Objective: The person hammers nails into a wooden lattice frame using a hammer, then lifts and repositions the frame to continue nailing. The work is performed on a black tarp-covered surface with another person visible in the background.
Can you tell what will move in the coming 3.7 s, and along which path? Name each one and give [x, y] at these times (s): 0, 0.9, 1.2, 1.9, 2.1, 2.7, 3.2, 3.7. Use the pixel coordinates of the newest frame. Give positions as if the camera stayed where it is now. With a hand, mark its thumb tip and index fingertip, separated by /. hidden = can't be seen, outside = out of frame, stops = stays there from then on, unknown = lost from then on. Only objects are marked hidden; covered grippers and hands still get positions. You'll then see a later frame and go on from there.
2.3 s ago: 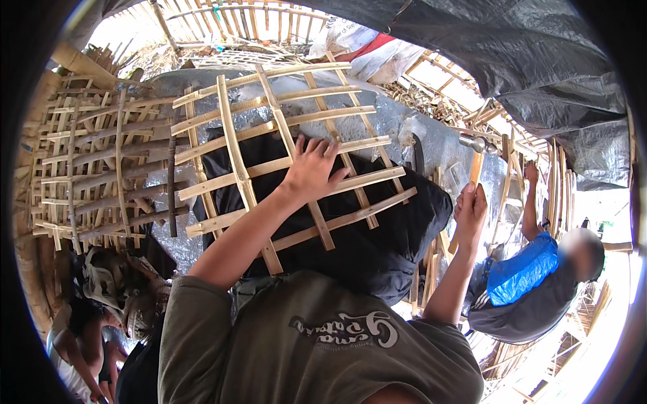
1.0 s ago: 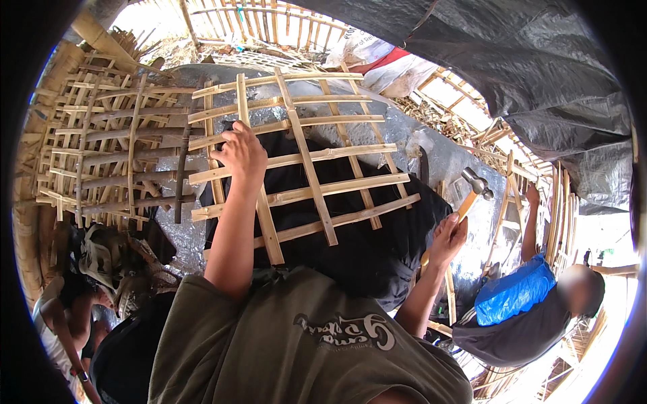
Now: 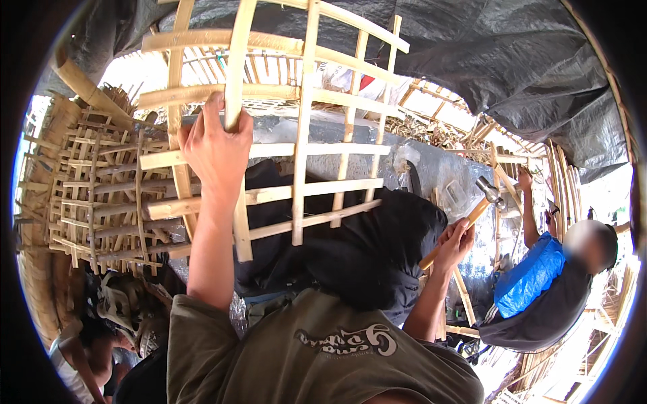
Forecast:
bamboo lattice frame: [278, 126] [320, 58] [332, 33] [346, 83] [352, 95] [358, 114] [356, 119] [351, 113]
hammer with wooden handle: [472, 217] [511, 216] [513, 235] [493, 238] [489, 236] [479, 237] [473, 239] [475, 241]
left hand: [236, 111]/[223, 93] outside outside [321, 60]/[322, 49] [322, 78]/[325, 64] [360, 124]/[357, 86] [362, 118]/[330, 98] [345, 114]/[340, 105]
right hand: [467, 218]/[457, 227] [510, 213]/[497, 217] [516, 231]/[504, 234] [496, 233]/[484, 237] [493, 231]/[481, 235] [482, 233]/[470, 237] [476, 234]/[466, 238] [476, 238]/[466, 243]

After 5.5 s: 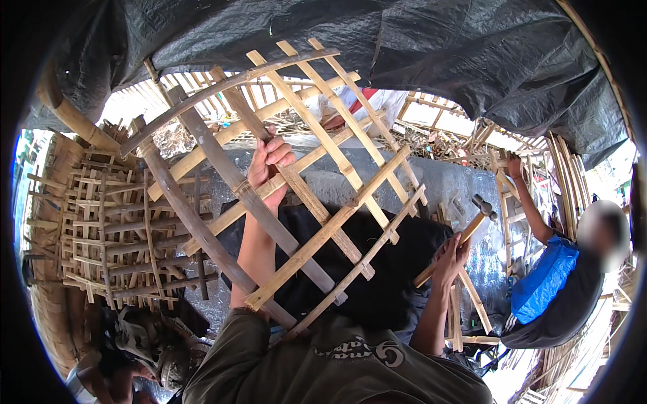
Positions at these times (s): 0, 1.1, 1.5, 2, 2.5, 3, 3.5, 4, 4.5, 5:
bamboo lattice frame: [293, 182] [313, 202] [313, 207] [319, 207] [335, 214] [337, 212] [338, 210] [330, 198] [290, 164] [134, 197]
hammer with wooden handle: [464, 236] [392, 215] [385, 219] [387, 218] [406, 215] [404, 212] [405, 217] [403, 210] [369, 187] [353, 200]
left hand: [258, 142]/[273, 128] [296, 156]/[312, 148] [295, 165]/[312, 154] [267, 164]/[282, 157] [240, 173]/[255, 171] [243, 198]/[270, 197] [271, 229]/[290, 228] [258, 220]/[279, 226] [209, 206]/[226, 215] [89, 240]/[105, 239]
right hand: [458, 232]/[454, 237] [389, 225]/[396, 220] [383, 231]/[395, 232] [387, 237]/[400, 231] [403, 237]/[411, 235] [402, 233]/[411, 232] [403, 236]/[412, 236] [401, 230]/[411, 233] [370, 201]/[377, 202] [352, 201]/[352, 196]

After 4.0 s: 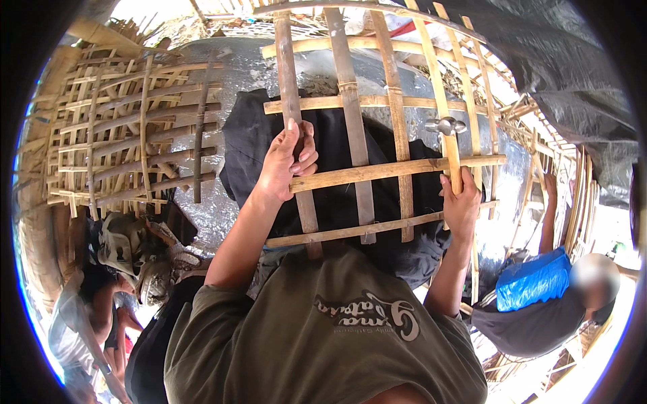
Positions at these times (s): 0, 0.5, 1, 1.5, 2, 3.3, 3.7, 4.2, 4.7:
bamboo lattice frame: [382, 113] [348, 59] [128, 86] [114, 135] [129, 131] [130, 129] [125, 123] [114, 118] [120, 124]
hammer with wooden handle: [452, 155] [433, 116] [418, 125] [403, 136] [400, 142] [393, 151] [389, 146] [380, 142] [378, 147]
left hand: [287, 118]/[311, 130] [225, 94]/[245, 108] [67, 150]/[86, 144] [100, 192]/[111, 186] [124, 181]/[133, 182] [116, 186]/[135, 200] [105, 184]/[119, 193] [87, 177]/[101, 184] [96, 184]/[112, 189]
right hand: [444, 175]/[452, 181] [429, 132]/[438, 137] [415, 126]/[419, 119] [400, 146]/[398, 128] [395, 154]/[396, 136] [386, 163]/[388, 149] [382, 158]/[384, 145] [374, 153]/[377, 141] [371, 159]/[374, 146]

